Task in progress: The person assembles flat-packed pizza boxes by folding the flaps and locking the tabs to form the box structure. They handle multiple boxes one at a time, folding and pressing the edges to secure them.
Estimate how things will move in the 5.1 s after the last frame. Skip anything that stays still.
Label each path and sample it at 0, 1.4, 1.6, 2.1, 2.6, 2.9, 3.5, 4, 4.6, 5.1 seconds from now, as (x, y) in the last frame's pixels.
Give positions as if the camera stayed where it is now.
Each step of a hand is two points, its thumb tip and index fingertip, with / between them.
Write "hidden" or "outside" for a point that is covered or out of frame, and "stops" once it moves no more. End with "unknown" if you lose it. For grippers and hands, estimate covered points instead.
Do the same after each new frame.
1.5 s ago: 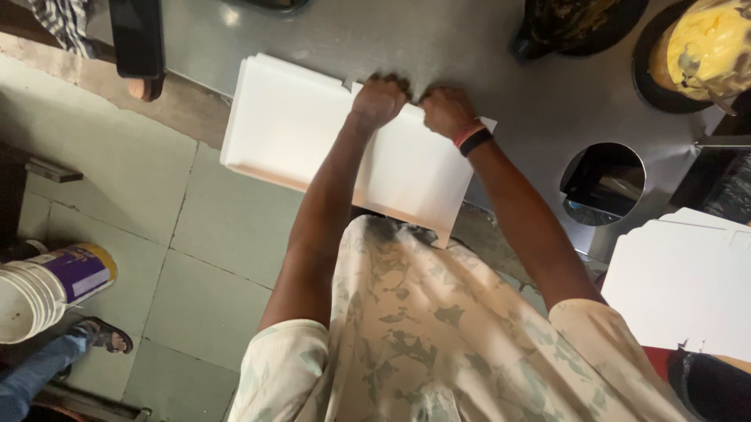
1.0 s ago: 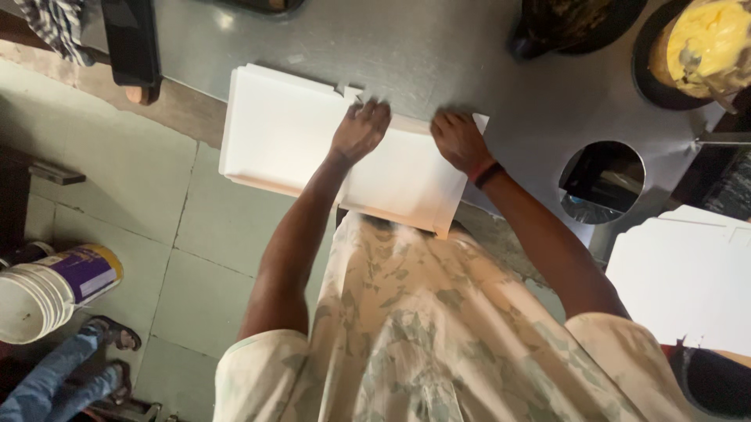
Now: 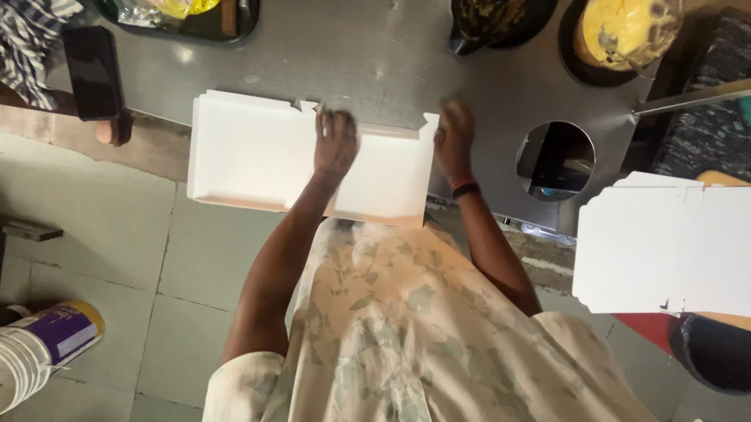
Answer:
white cardboard pizza box: (307, 158) (278, 137) (275, 137) (274, 135) (277, 134) (276, 133) (271, 129) (310, 205) (306, 180) (313, 171)
left hand: (353, 139)/(355, 111) (381, 130)/(381, 119) (388, 174)/(385, 160) (383, 191)/(377, 152) (371, 150)/(377, 130) (373, 148)/(377, 131) (375, 161)/(379, 129) (393, 160)/(387, 135) (384, 155)/(378, 127) (338, 166)/(329, 146)
right hand: (436, 132)/(435, 110) (397, 184)/(400, 179) (393, 176)/(401, 167) (392, 172)/(405, 150) (389, 137)/(403, 140) (371, 142)/(377, 130) (379, 88)/(383, 74) (386, 122)/(383, 115) (412, 138)/(415, 136) (390, 125)/(401, 117)

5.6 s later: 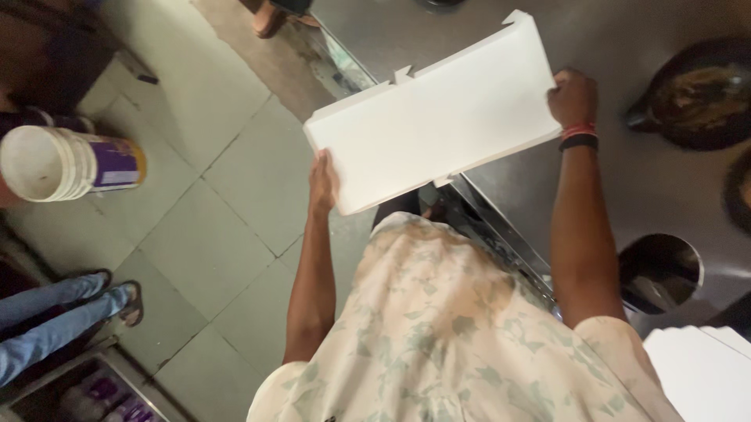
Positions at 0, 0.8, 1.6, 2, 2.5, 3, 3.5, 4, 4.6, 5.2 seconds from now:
white cardboard pizza box: (428, 120) (457, 113) (459, 113) (499, 79) (532, 81) (553, 83) (549, 77) (544, 67) (559, 60) (559, 63)
left hand: (324, 151)/(329, 145) (447, 133)/(438, 103) (525, 174)/(528, 168) (531, 160)/(530, 135) (515, 185)/(515, 180) (515, 187)/(511, 183) (531, 183)/(524, 179) (527, 172)/(521, 175) (537, 170)/(537, 172) (543, 168)/(541, 168)
right hand: (549, 89)/(557, 82) (508, 205)/(512, 204) (551, 210)/(554, 205) (500, 208)/(510, 202) (511, 210)/(515, 204) (505, 204)/(504, 204) (525, 201)/(527, 202) (524, 193)/(525, 195) (539, 188)/(535, 190) (543, 193)/(544, 191)

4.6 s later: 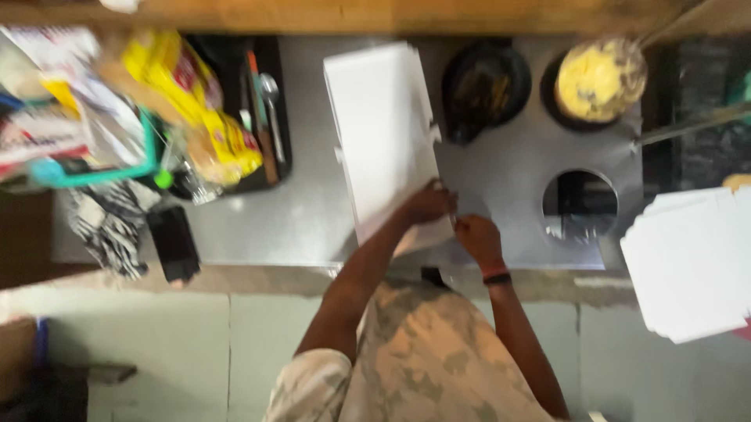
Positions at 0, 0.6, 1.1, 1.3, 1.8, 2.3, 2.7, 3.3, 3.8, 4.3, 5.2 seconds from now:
white cardboard pizza box: (388, 148) (390, 150) (392, 159) (367, 181) (376, 171) (371, 160) (373, 165) (385, 170) (378, 196) (381, 191) (376, 202)
left hand: (448, 207)/(450, 206) (449, 203)/(448, 204) (460, 215)/(461, 212) (423, 215)/(437, 209) (383, 260)/(382, 259) (385, 237)/(388, 239) (395, 242)/(400, 243) (372, 229)/(376, 231) (369, 237)/(375, 219) (414, 234)/(413, 247) (417, 232)/(417, 234)
right hand: (458, 221)/(459, 223) (464, 220)/(464, 218) (466, 219)/(469, 225) (467, 232)/(466, 230) (400, 282)/(405, 272) (407, 265)/(412, 269) (407, 256)/(412, 258) (413, 276)/(422, 268) (422, 188)/(432, 189) (429, 200)/(431, 204) (423, 221)/(427, 223)

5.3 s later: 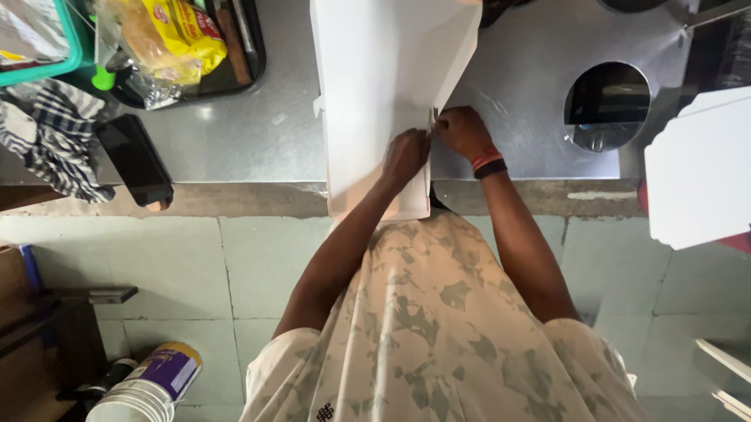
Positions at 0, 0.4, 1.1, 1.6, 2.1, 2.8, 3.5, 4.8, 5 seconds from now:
white cardboard pizza box: (378, 103) (383, 92) (388, 103) (386, 106) (384, 105) (378, 112) (379, 136) (372, 118) (371, 99)
left hand: (427, 135)/(426, 133) (431, 136)/(430, 114) (431, 137)/(428, 135) (435, 137)/(432, 131) (422, 138)/(425, 121) (336, 98)/(329, 86) (338, 120)/(327, 91) (271, 116)/(271, 108) (362, 144)/(357, 125)
right hand: (434, 124)/(440, 127) (435, 100)/(439, 107) (443, 108)/(448, 118) (439, 115)/(448, 120) (435, 121)/(442, 136) (432, 121)/(435, 107) (430, 106)/(429, 107) (444, 146)/(454, 83) (424, 84)/(447, 35)

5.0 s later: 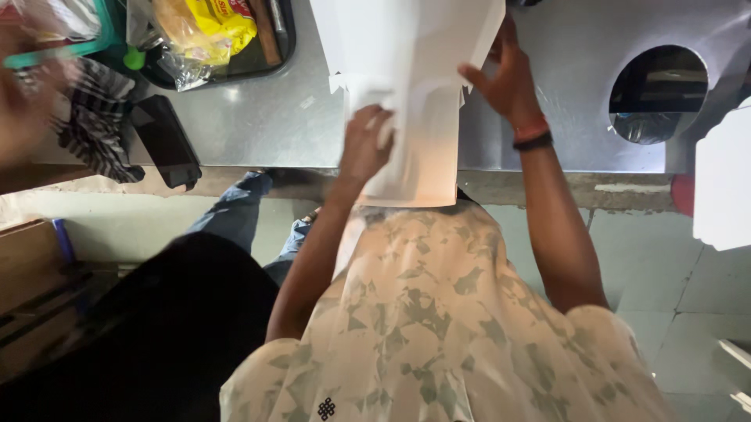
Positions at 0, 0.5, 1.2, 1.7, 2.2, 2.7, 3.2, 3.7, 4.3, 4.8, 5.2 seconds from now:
white cardboard pizza box: (401, 87) (404, 78) (410, 77) (408, 74) (409, 75) (412, 75) (421, 63) (438, 64) (433, 37) (414, 20) (412, 31)
left hand: (388, 134)/(384, 113) (423, 127)/(415, 92) (463, 108)/(453, 106) (460, 107)/(462, 113) (455, 101)/(456, 99) (454, 98)/(457, 98) (453, 108)/(452, 96) (371, 92)/(360, 88) (390, 102)/(389, 95) (394, 107)/(395, 100) (372, 98)/(369, 90)
right hand: (459, 73)/(485, 22) (459, 30)/(459, 5) (469, 79)/(480, 83) (469, 77)/(474, 95) (470, 83)/(477, 95) (469, 89)/(473, 92) (479, 95)/(488, 106) (492, 115)/(492, 116) (460, 83)/(446, 77) (404, 118)/(406, 101) (396, 94)/(399, 87)

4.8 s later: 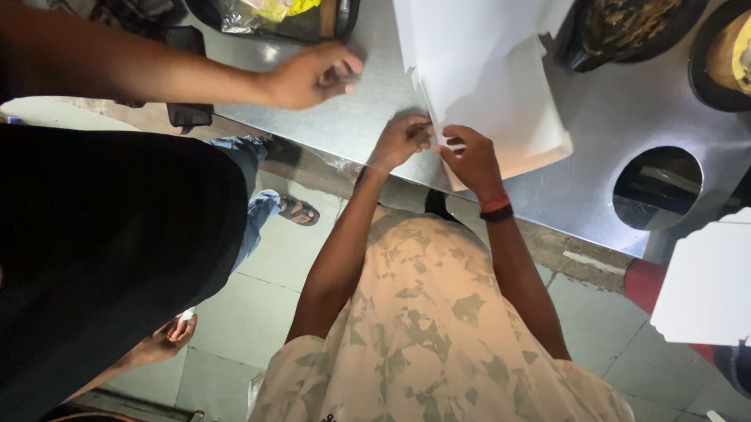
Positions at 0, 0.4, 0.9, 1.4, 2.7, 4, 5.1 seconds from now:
white cardboard pizza box: (479, 56) (471, 65) (471, 65) (465, 63) (449, 107) (507, 117) (458, 107)
left hand: (427, 129)/(428, 122) (408, 112)/(407, 104) (414, 110)/(408, 94) (405, 96)/(402, 91) (354, 76)/(355, 55) (522, 163)/(490, 95) (356, 106)/(358, 97)
right hand: (439, 146)/(445, 130) (437, 119)/(441, 113) (428, 116)/(429, 113) (430, 135)/(426, 116) (455, 161)/(473, 130) (508, 143)/(475, 109) (454, 156)/(453, 134)

